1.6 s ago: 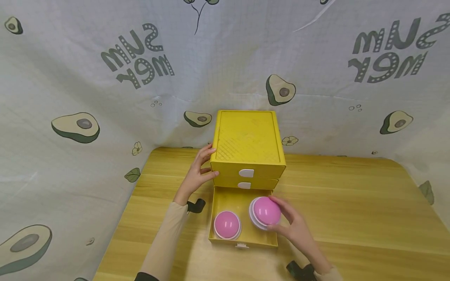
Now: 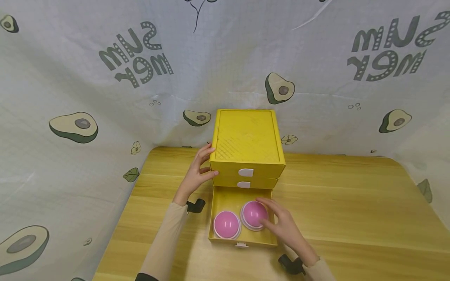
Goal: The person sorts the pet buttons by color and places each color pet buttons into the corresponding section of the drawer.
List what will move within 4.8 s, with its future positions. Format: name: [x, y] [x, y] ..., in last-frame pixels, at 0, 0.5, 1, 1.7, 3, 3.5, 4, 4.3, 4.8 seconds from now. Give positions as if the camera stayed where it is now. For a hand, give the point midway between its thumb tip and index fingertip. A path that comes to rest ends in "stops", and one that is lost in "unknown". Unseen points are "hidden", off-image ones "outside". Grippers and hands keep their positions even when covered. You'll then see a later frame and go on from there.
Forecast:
yellow drawer with white handle: [243, 219] [243, 219] [243, 219] [243, 219] [242, 218] [242, 217] [242, 213] [241, 209] [242, 202]
right hand: [267, 212] [268, 212] [272, 220] [260, 256] [253, 257] [254, 254] [254, 246] [253, 236] [252, 220]

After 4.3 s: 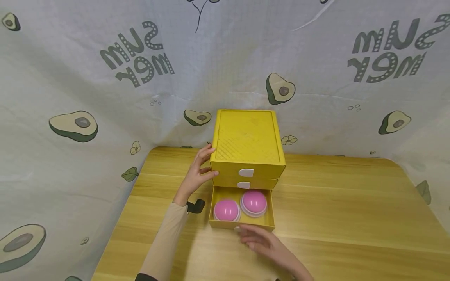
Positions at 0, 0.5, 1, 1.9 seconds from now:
yellow drawer with white handle: [242, 209] [242, 203] [242, 196] [243, 193]
right hand: [254, 236] [253, 220] [252, 207] [252, 200]

